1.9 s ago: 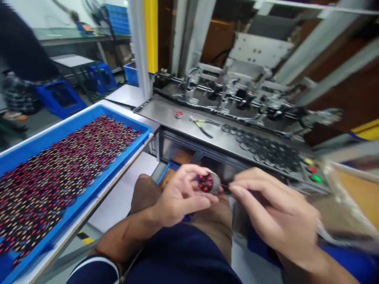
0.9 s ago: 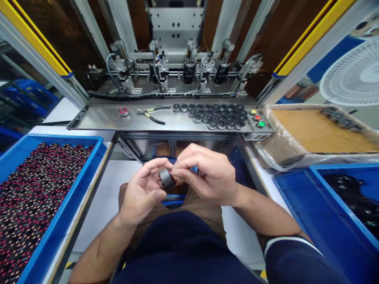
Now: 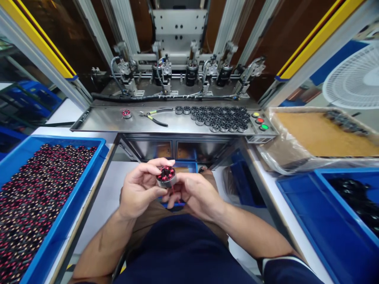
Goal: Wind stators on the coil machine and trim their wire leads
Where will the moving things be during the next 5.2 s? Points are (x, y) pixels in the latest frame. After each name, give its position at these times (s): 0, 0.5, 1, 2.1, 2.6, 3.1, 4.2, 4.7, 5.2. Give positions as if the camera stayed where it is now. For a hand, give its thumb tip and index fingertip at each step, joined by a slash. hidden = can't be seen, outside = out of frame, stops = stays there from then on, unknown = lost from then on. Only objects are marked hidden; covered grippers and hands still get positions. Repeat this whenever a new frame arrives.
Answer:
stator with red and copper windings: (167, 177) (176, 179) (169, 173) (164, 172) (165, 173) (169, 183) (161, 179) (157, 181) (143, 188)
left hand: (168, 192)/(160, 175) (180, 193)/(176, 167) (168, 181)/(173, 164) (169, 177)/(162, 164) (166, 177)/(163, 167) (166, 188)/(173, 172) (167, 191)/(162, 167) (163, 192)/(158, 172) (149, 198)/(143, 177)
right hand: (180, 187)/(165, 190) (177, 185)/(181, 170) (175, 182)/(177, 181) (172, 189)/(174, 176) (175, 179)/(175, 183) (185, 170)/(181, 175) (172, 195)/(177, 194) (190, 175)/(187, 177) (166, 170)/(167, 175)

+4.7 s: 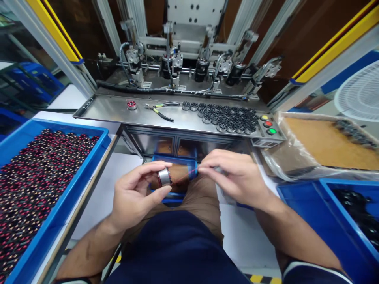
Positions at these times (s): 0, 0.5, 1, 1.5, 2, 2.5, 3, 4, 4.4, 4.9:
stator with red and copper windings: (164, 177) (149, 182) (115, 168) (126, 170) (148, 160) (149, 169) (149, 169) (150, 177) (153, 181) (154, 180)
green and black wire cutters: (159, 109) (159, 109) (156, 109) (171, 108) (183, 198) (176, 195) (177, 193) (177, 194) (176, 194) (187, 186)
left hand: (169, 188)/(166, 167) (154, 192)/(150, 171) (123, 176)/(116, 157) (122, 166)/(125, 159) (152, 166)/(147, 149) (155, 177)/(150, 157) (156, 178)/(150, 158) (152, 183)/(150, 171) (154, 187)/(153, 173) (158, 188)/(148, 168)
right hand: (200, 173)/(197, 175) (175, 166)/(174, 171) (155, 118)/(157, 104) (167, 107)/(168, 111) (184, 212)/(170, 185) (179, 208)/(163, 179) (181, 205)/(165, 180) (182, 206)/(166, 178) (182, 206)/(166, 179) (191, 200)/(177, 173)

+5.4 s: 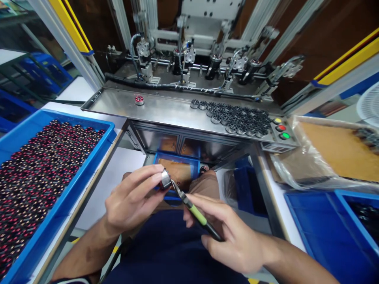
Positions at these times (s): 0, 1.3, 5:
green and black wire cutters: (195, 211) (190, 200) (164, 107)
left hand: (160, 187)/(162, 174) (158, 186)/(154, 171) unknown
right hand: (208, 236)/(180, 196) (198, 224)/(178, 205) (163, 113)/(166, 106)

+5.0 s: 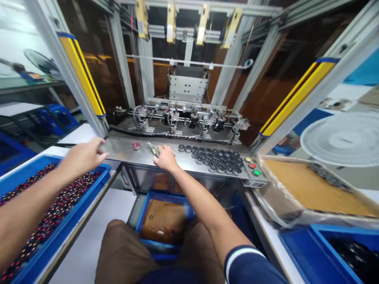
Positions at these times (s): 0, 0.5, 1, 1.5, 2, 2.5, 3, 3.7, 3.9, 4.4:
stator with red and copper windings: (136, 147) (138, 148) (131, 163) (145, 211) (156, 214) (159, 215) (153, 213) (158, 214) (157, 214) (153, 220)
right hand: (154, 156)/(157, 150) (154, 157)/(158, 152) (152, 154)/(154, 150) (155, 211)/(161, 221) (156, 243)/(154, 236) (175, 215)/(172, 224) (170, 240)/(177, 237) (168, 217)/(173, 222) (166, 222)/(171, 227) (168, 211)/(169, 219)

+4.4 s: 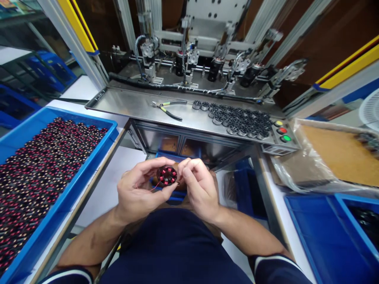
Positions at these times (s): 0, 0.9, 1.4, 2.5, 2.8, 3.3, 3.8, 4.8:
stator with red and copper windings: (167, 176) (169, 179) (166, 173) (169, 180) (170, 179) (174, 186) (178, 180) (174, 168)
left hand: (175, 185)/(167, 162) (175, 188)/(171, 168) (176, 182)/(169, 160) (179, 191)/(177, 166) (176, 186)/(172, 163) (182, 199)/(182, 170) (186, 197)/(175, 167) (160, 182)/(172, 166)
right hand: (184, 168)/(185, 176) (187, 169)/(189, 176) (184, 179)/(186, 178) (186, 184)/(186, 186) (183, 190)/(184, 192) (181, 206)/(178, 191) (192, 190)/(192, 188) (190, 167)/(187, 173)

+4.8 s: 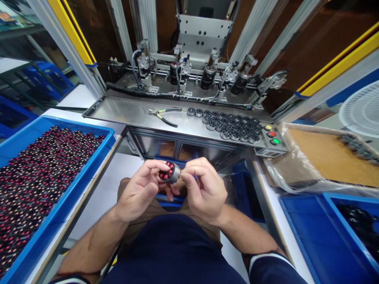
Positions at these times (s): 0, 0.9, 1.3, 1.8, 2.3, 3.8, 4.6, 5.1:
stator with red and copper windings: (169, 173) (176, 183) (177, 185) (175, 185) (170, 174) (177, 188) (177, 183) (180, 189)
left hand: (156, 187)/(167, 171) (179, 197)/(169, 176) (177, 196)/(171, 177) (173, 197)/(170, 180) (173, 188)/(170, 163) (176, 189)/(179, 178) (177, 196)/(173, 180) (176, 189)/(183, 185)
right hand: (184, 172)/(181, 177) (185, 174)/(184, 185) (185, 174)/(185, 186) (186, 176)/(185, 186) (182, 167)/(182, 178) (185, 194)/(185, 193) (191, 186)/(187, 189) (192, 186)/(185, 190)

